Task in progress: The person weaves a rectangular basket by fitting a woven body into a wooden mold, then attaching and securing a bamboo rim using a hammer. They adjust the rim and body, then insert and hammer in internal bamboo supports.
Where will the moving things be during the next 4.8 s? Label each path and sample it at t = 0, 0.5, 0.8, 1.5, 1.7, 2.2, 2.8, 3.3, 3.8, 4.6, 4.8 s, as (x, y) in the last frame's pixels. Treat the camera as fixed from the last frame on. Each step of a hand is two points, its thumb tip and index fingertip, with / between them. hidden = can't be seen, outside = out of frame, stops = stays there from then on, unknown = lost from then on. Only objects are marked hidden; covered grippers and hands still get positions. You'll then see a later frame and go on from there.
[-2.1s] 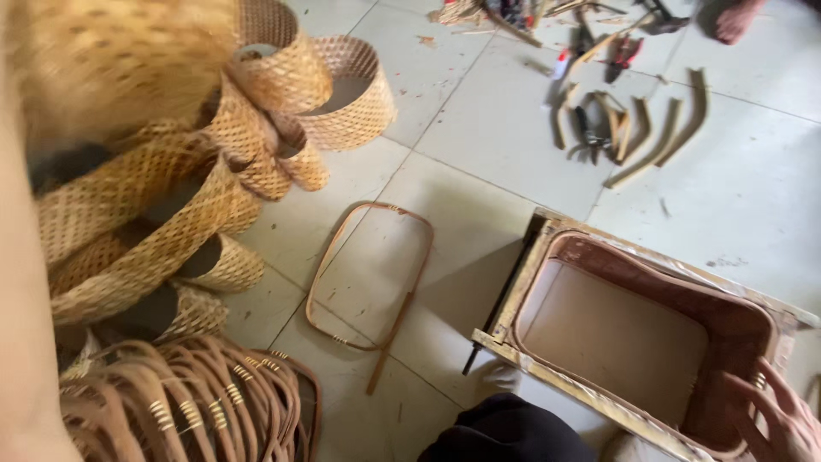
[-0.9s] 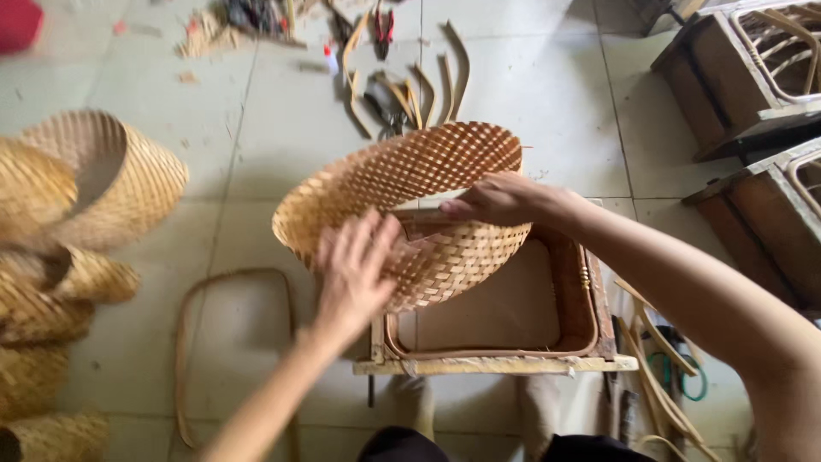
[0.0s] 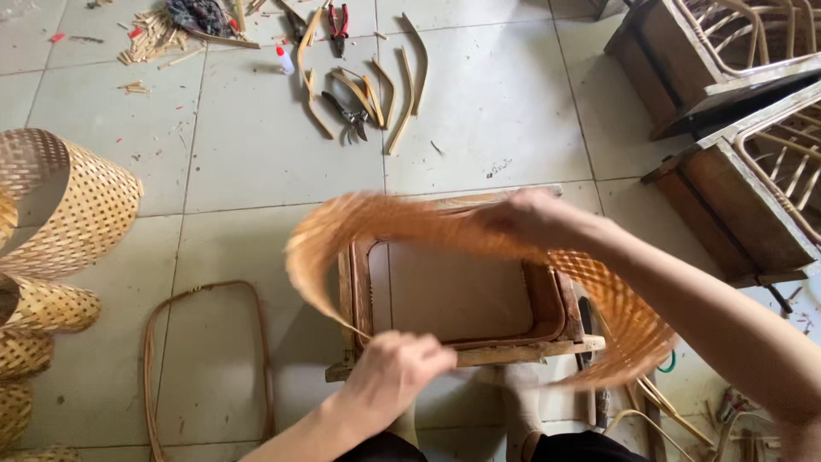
woven bamboo basket body band: (468, 257) (471, 274) (472, 272) (381, 266) (399, 275) (434, 271) (411, 273) (459, 272) (451, 272) stops
left hand: (436, 358)/(440, 360) (434, 260)/(437, 236) (438, 261)/(438, 241) (165, 257)/(184, 225) (216, 286)/(229, 257) (298, 279)/(289, 241) (238, 265)/(245, 228) (347, 288)/(341, 258) (370, 261)/(352, 270) (420, 269)/(423, 263) (423, 271)/(423, 263)
right hand: (486, 226)/(469, 212) (475, 269)/(468, 244) (477, 271)/(464, 245) (427, 259)/(410, 251) (434, 274)/(415, 263) (461, 270)/(433, 252) (458, 271)/(423, 260) (476, 271)/(460, 253) (449, 269)/(449, 269) (470, 267)/(457, 240) (550, 265)/(557, 239)

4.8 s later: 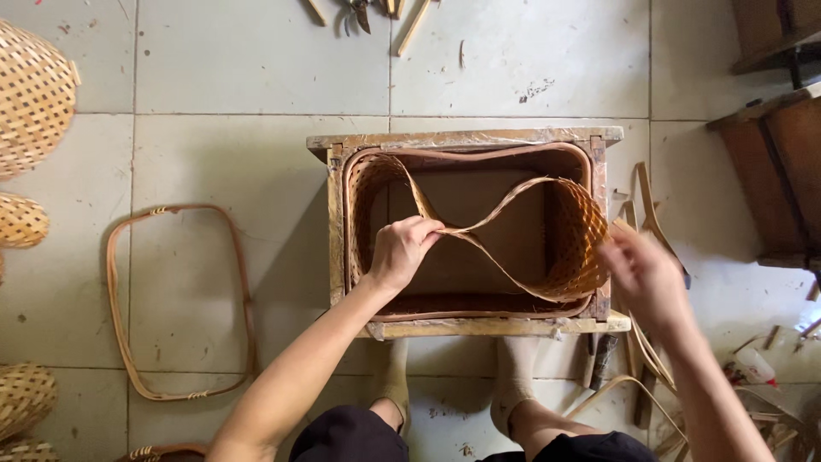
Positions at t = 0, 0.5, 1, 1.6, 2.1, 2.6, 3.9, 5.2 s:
woven bamboo basket body band: (472, 234) (452, 220) (456, 243) (462, 234) (454, 232) (466, 231) (457, 233) (463, 237)
left hand: (436, 235)/(438, 226) (445, 219)/(444, 208) (393, 199)/(376, 133) (351, 171)/(348, 131) (392, 312)/(369, 302) (439, 303)/(449, 282) (450, 288)/(468, 280) (376, 319)/(360, 303)
right hand: (595, 248)/(609, 216) (558, 240)/(555, 221) (544, 230)/(558, 226) (446, 201)/(442, 194) (503, 307)/(494, 292) (489, 318)/(484, 306) (545, 346)/(523, 275) (475, 273)/(456, 251)

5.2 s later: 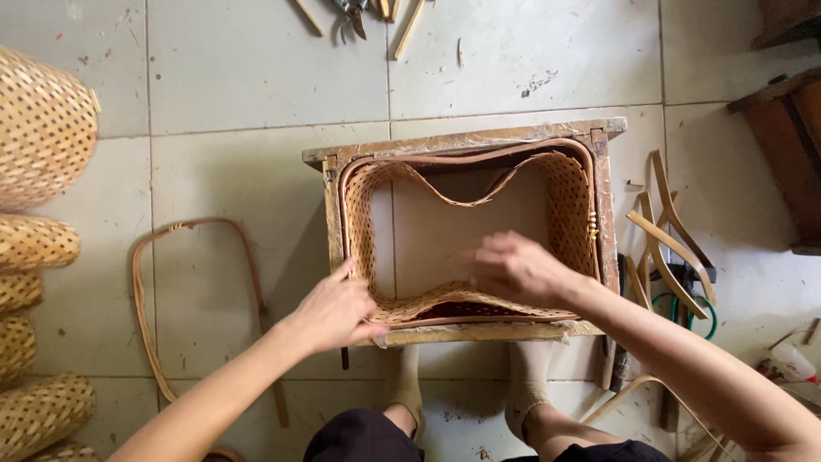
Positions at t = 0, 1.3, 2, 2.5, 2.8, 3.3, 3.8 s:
left hand: (383, 322)/(368, 305) (462, 293)/(477, 286) (476, 203)/(464, 203) (477, 187)/(468, 189) (487, 188)/(476, 141) (502, 190)/(482, 129) (504, 191)/(475, 138)
right hand: (481, 275)/(461, 253) (575, 343)/(571, 306) (580, 157)/(587, 156) (574, 167)/(589, 132) (570, 174)/(579, 127) (402, 319)/(397, 303) (460, 251)/(441, 243)

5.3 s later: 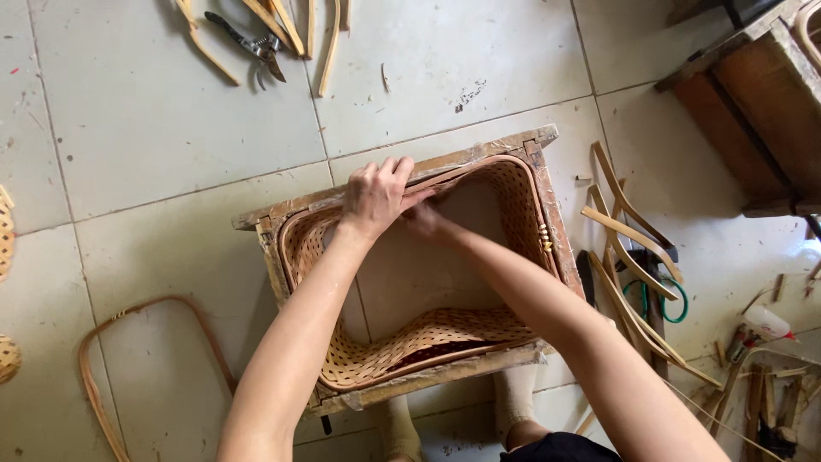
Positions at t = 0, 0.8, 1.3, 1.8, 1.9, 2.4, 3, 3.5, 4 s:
woven bamboo basket body band: (417, 272) (415, 248) (417, 261) (417, 262) (415, 258) (414, 257) (412, 259) stops
knife with long wooden handle: (586, 282) (586, 282) (586, 282) (586, 282) (586, 282) (586, 282) (586, 282) (586, 282) (575, 307)
left hand: (429, 195)/(402, 163) (438, 368)/(439, 326) (444, 341)/(435, 326) (423, 309)/(420, 295) (428, 329)/(426, 311) (433, 349)/(431, 316) (429, 327)/(442, 314) (439, 351)/(444, 318) (451, 378)/(463, 313)
right hand: (395, 225)/(385, 211) (423, 328)/(415, 322) (437, 310)/(430, 306) (438, 243)/(432, 231) (444, 267)/(436, 259) (453, 336)/(443, 321) (514, 359)/(503, 311) (544, 343)/(521, 307) (570, 308)/(578, 279)

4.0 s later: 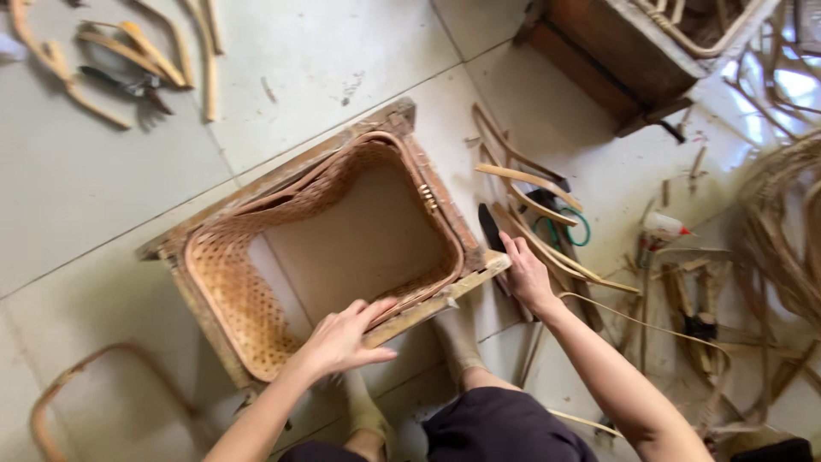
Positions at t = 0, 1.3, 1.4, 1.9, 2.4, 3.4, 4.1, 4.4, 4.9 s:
woven bamboo basket body band: (323, 257) (317, 254) (316, 253) (319, 253) (326, 252) (331, 251) (343, 255) (326, 251) (317, 248)
knife with long wooden handle: (508, 263) (512, 274) (511, 276) (476, 244) (484, 235) (375, 124) (350, 103) (401, 101) (510, 307)
left hand: (388, 354)/(390, 292) (461, 263)/(424, 216) (460, 262)/(425, 215) (436, 210)/(405, 169) (438, 211)/(407, 169) (290, 202)/(278, 198) (324, 185)/(288, 166) (307, 198)/(263, 156) (345, 365)/(323, 314)
right hand: (503, 265)/(503, 237) (478, 249)/(485, 257) (475, 250)/(483, 255) (444, 204)/(457, 204) (450, 205)/(457, 206) (345, 159)/(327, 152) (311, 161)/(328, 144) (346, 126)/(337, 118) (504, 264)/(503, 266)

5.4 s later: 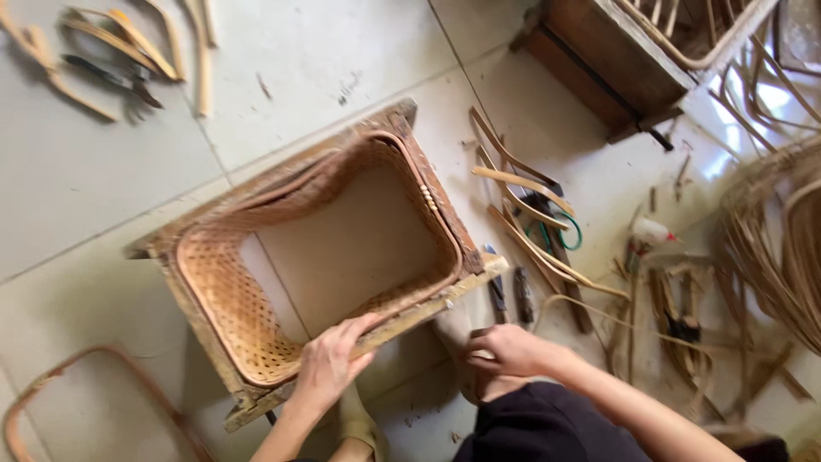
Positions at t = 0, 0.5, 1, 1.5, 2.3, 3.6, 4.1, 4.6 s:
thin bent bamboo support strip: (616, 359) (616, 359) (616, 359) (618, 398) (532, 358) (273, 281) (288, 262) (286, 267)
left hand: (373, 355)/(371, 315) (379, 352)/(375, 316) (368, 350)/(371, 311) (357, 347)/(357, 310) (463, 375)/(464, 313) (378, 309)/(385, 298) (371, 300)/(374, 288) (292, 223)/(283, 201)
right hand: (479, 364)/(469, 358) (459, 341)/(442, 330) (508, 358)/(499, 345) (526, 425)/(525, 416) (588, 338)/(588, 317) (359, 148)/(370, 139) (388, 167)/(381, 161) (420, 206)/(403, 185)

